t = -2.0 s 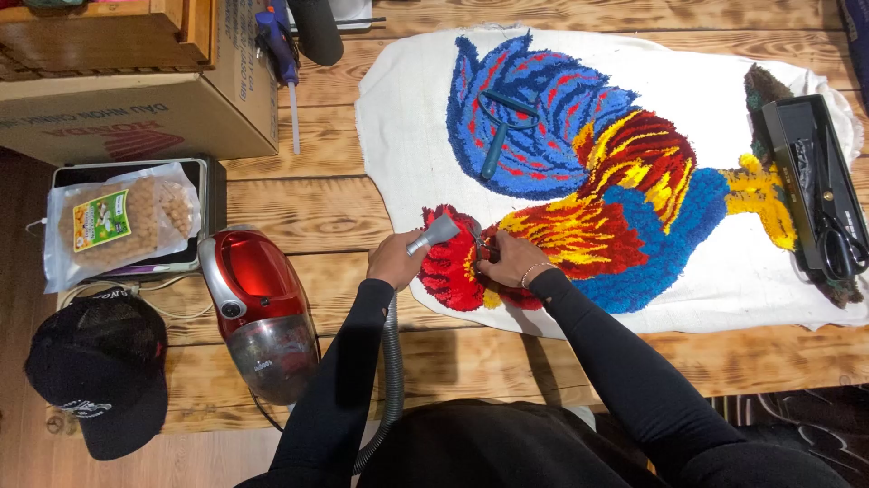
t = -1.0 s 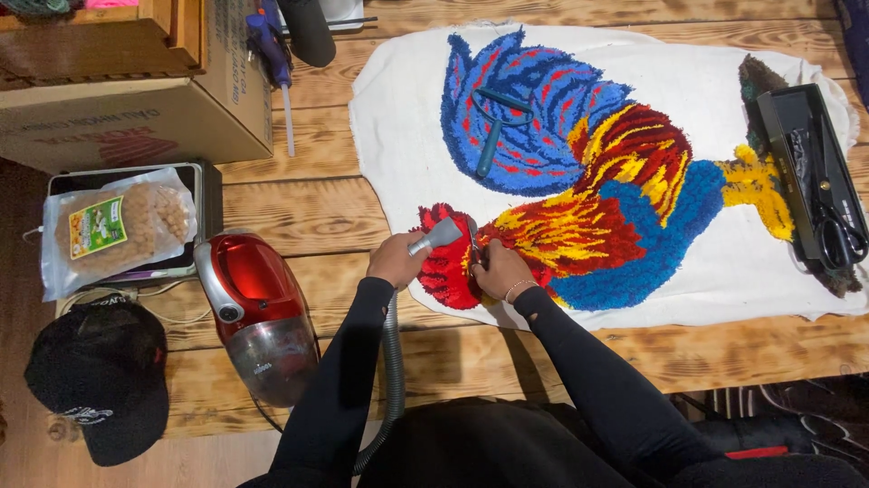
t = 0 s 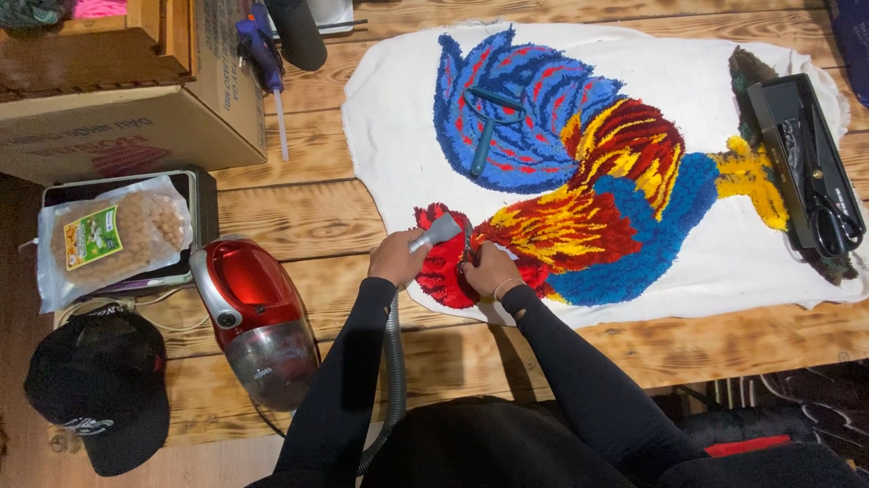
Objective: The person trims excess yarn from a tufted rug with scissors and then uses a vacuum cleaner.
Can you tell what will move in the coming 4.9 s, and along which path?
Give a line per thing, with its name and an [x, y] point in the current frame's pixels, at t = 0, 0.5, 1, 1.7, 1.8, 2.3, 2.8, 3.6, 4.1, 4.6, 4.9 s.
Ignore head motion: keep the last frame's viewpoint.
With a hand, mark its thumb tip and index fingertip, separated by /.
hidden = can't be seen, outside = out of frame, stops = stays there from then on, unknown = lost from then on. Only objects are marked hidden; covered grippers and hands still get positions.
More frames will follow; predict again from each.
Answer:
small silver trimming scissors: [468, 247] [470, 246] [475, 245] [475, 239] [475, 238] [497, 227] [534, 243] [477, 246] [477, 248] [478, 243] [478, 240]
right hand: [462, 265]/[480, 261] [468, 265]/[483, 255] [472, 262]/[491, 247] [476, 253]/[486, 236] [480, 249]/[486, 234] [518, 247]/[524, 220] [544, 267]/[558, 248] [475, 260]/[497, 266] [480, 260]/[494, 258] [482, 252]/[494, 252] [483, 247]/[499, 251]

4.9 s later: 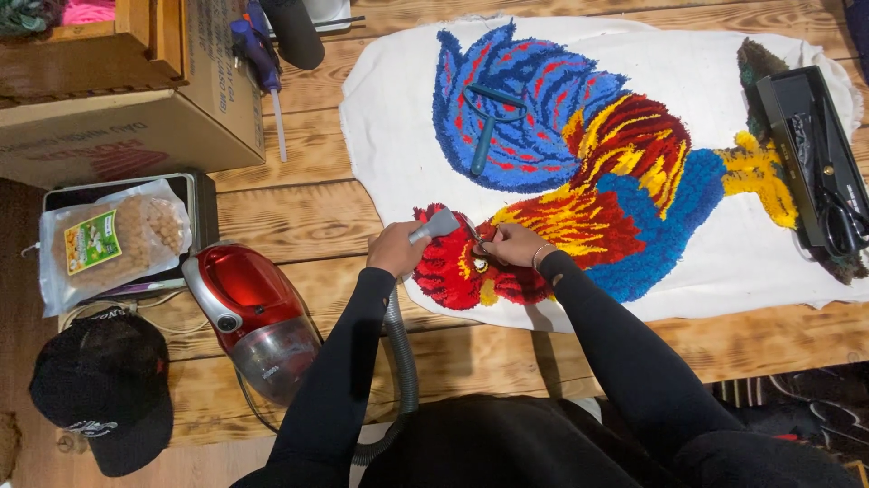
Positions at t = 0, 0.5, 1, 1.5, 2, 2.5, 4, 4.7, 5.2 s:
gray vacuum nozzle with hose: [436, 226] [434, 225] [445, 228] [435, 235] [441, 250] [435, 242] [434, 251] stops
small silver trimming scissors: [478, 237] [484, 237] [487, 240] [489, 255] [492, 268] [504, 234] [501, 248] [495, 238] [493, 239]
left hand: [428, 238]/[423, 227] [426, 238]/[423, 228] [436, 241]/[432, 229] [427, 246]/[425, 237] [430, 259]/[428, 247] [425, 253]/[421, 240] [424, 261]/[424, 252] stops
right hand: [483, 244]/[500, 249] [492, 242]/[504, 245] [496, 256]/[503, 234] [499, 275]/[507, 257] [494, 299]/[512, 283] [528, 246]/[523, 222] [522, 266]/[522, 244] [518, 242]/[506, 227] [519, 246]/[507, 228]

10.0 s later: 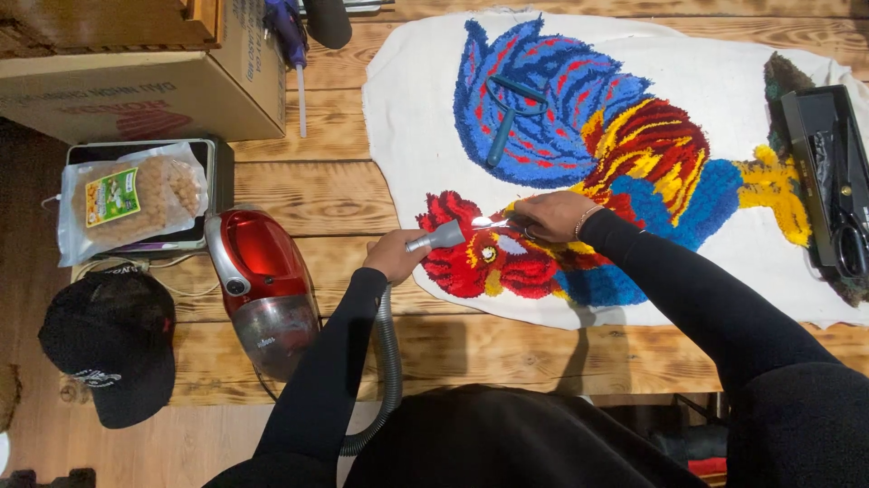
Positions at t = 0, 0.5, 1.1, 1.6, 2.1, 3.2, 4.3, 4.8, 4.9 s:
gray vacuum nozzle with hose: [439, 237] [435, 237] [424, 239] [419, 233] [420, 235] [492, 255] [471, 228] [486, 229] [487, 229]
small silver trimming scissors: [504, 224] [507, 221] [495, 229] [490, 228] [489, 230] [582, 245] [528, 228] [538, 232] [539, 233]
left hand: [429, 249]/[427, 237] [425, 249]/[426, 241] [413, 252]/[412, 241] [409, 246]/[408, 236] [410, 248]/[409, 236] [479, 268]/[478, 255] [461, 243]/[457, 231] [477, 241]/[474, 230] [478, 242]/[475, 232]
right hand: [529, 232]/[515, 213] [529, 231]/[523, 216] [520, 239]/[514, 223] [513, 241]/[504, 220] [510, 242]/[504, 220] [597, 270]/[610, 253] [547, 247]/[549, 231] [557, 247]/[560, 235] [561, 253]/[564, 233]

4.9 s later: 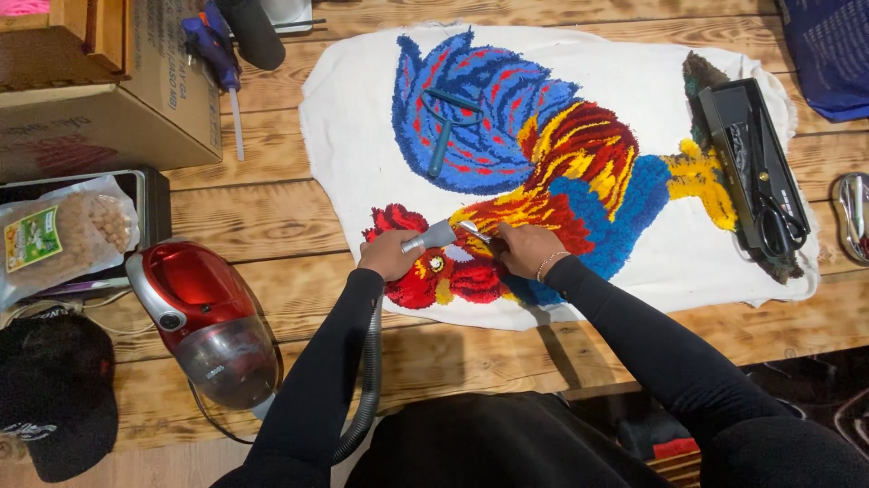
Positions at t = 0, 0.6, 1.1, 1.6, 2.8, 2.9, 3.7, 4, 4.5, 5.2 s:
gray vacuum nozzle with hose: [432, 236] [431, 240] [426, 239] [414, 238] [428, 226] [433, 227] [467, 189] [467, 182] [491, 129] [576, 97]
small silver trimming scissors: [482, 237] [479, 245] [474, 243] [468, 244] [470, 232] [467, 233] [552, 174] [520, 134] [563, 150] [653, 140]
teal lint scraper: [445, 125] [445, 125] [445, 125] [445, 125] [445, 125] [445, 125] [445, 125] [536, 108] [571, 122] [671, 121]
red handheld vacuum cleaner: [205, 323] [205, 323] [205, 323] [205, 323] [205, 323] [205, 323] [205, 323] [205, 323] [205, 323] [323, 194]
left hand: [423, 249]/[421, 240] [422, 252]/[420, 242] [416, 251]/[414, 240] [405, 249]/[401, 241] [418, 239]/[413, 226] [423, 239]/[420, 226] [466, 206]/[455, 200] [472, 199]/[460, 197] [495, 137]/[480, 135] [575, 109]/[558, 109]
right hand: [503, 255]/[505, 235] [497, 265]/[502, 248] [492, 255]/[493, 243] [487, 255]/[489, 242] [484, 235]/[484, 228] [480, 240]/[482, 224] [552, 196]/[569, 187] [502, 147]/[527, 150] [560, 172]/[574, 159] [650, 166]/[670, 153]

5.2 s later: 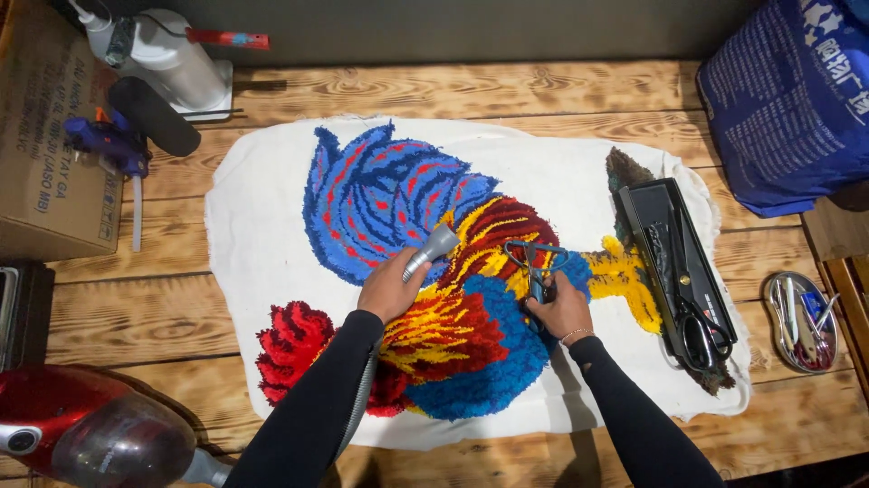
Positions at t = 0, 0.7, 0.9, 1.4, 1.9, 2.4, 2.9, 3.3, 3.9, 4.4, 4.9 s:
gray vacuum nozzle with hose: [433, 248] [451, 268] [452, 265] [456, 268] [453, 270] [457, 273] [453, 272] [447, 273] [446, 274] [443, 271] [435, 273]
small silver trimming scissors: [532, 275] [506, 267] [503, 265] [502, 271] [500, 271] [511, 278] [510, 278] [510, 280] [504, 275] [500, 272] [495, 276]
teal lint scraper: [535, 271] [485, 335] stops
left hand: [427, 266]/[419, 256] [439, 281]/[434, 264] [439, 279]/[436, 263] [441, 280]/[438, 263] [440, 281]/[438, 264] [443, 284]/[441, 268] [439, 284]/[438, 268] [434, 284]/[433, 267] [432, 285]/[431, 267] [428, 283]/[427, 265] [420, 285]/[420, 267]
right hand: [529, 304]/[550, 290] [514, 291]/[521, 266] [516, 282]/[521, 271] [516, 287]/[518, 272] [513, 287]/[514, 273] [527, 300]/[533, 277] [527, 297]/[528, 278] [523, 298]/[527, 275] [521, 292]/[520, 277] [514, 289]/[515, 275] [512, 291]/[512, 277]

